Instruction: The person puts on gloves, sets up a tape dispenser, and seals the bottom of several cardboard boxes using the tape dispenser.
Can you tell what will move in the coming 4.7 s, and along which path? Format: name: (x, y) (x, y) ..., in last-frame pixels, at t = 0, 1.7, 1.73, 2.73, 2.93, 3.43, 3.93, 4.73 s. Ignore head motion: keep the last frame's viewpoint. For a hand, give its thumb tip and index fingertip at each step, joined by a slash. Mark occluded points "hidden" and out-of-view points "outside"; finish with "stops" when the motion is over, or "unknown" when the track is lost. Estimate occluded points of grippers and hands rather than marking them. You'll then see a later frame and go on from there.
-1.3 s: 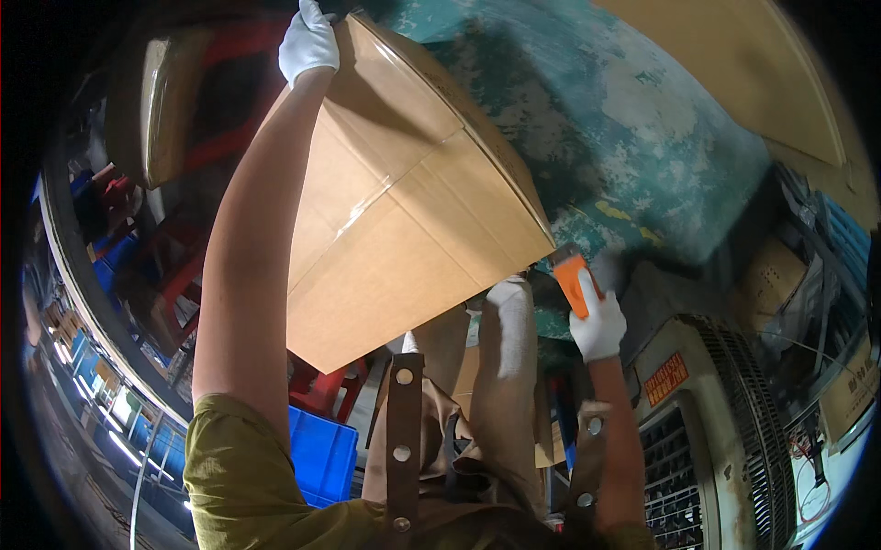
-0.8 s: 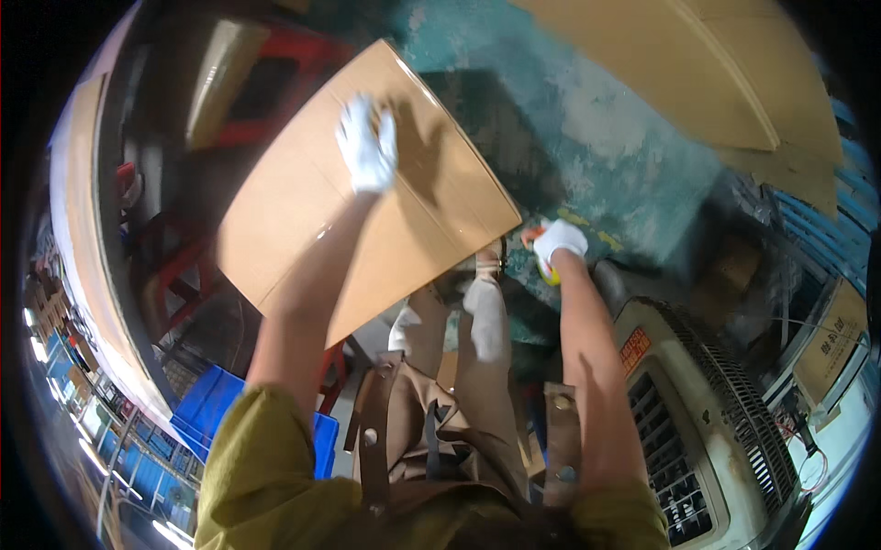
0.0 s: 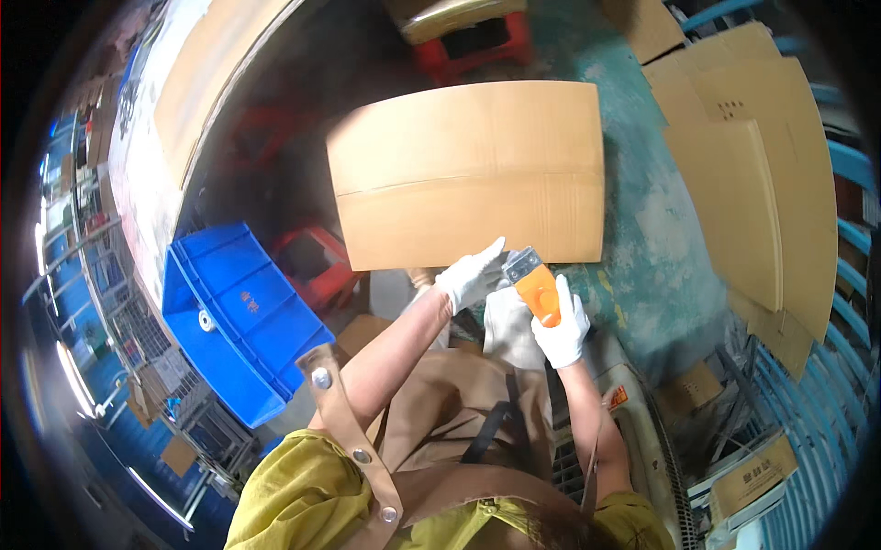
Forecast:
large brown cardboard box: (471, 175) (471, 175) (471, 175) (471, 175) (471, 175) (493, 169) (507, 181) (534, 177)
orange tape dispenser: (535, 289) (432, 219) (429, 214) (428, 205) (425, 203) (466, 332) (478, 349) (472, 304)
left hand: (499, 240)/(514, 251) (405, 121)/(405, 117) (404, 113)/(403, 108) (426, 119)/(403, 96) (443, 96)/(428, 77) (459, 104)/(442, 87) (458, 104)/(440, 85) (445, 106)/(425, 83)
right hand: (538, 312)/(558, 276) (456, 266)/(467, 233) (457, 256)/(468, 223) (446, 249)/(461, 216) (442, 247)/(456, 214) (472, 365)/(480, 338) (477, 379)/(494, 354) (480, 321)/(483, 308)

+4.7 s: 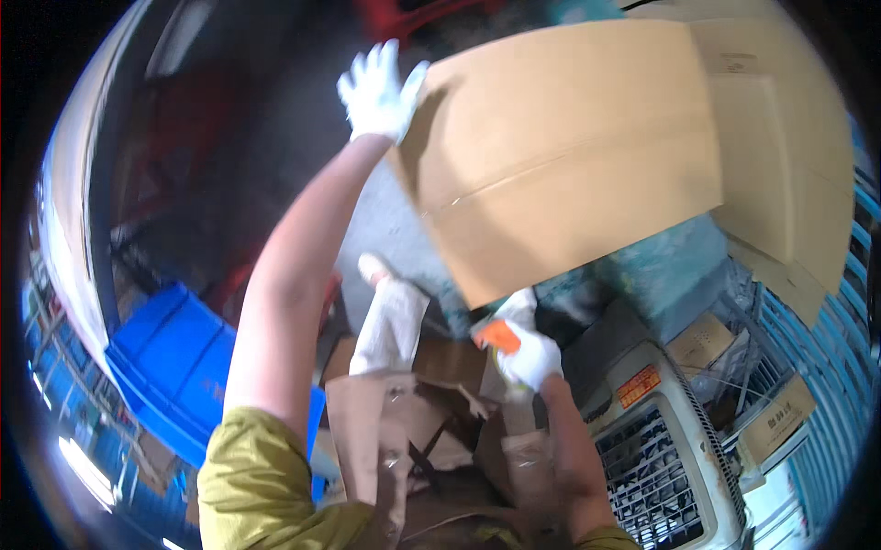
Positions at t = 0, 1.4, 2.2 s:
large brown cardboard box: (562, 158) (693, 134) (683, 128)
orange tape dispenser: (500, 337) (664, 170) (664, 170)
left hand: (425, 69)/(391, 42) (699, 87)/(696, 81) (703, 91)/(699, 90)
right hand: (505, 345)/(505, 328) (704, 114)/(705, 120) (707, 188)/(694, 190)

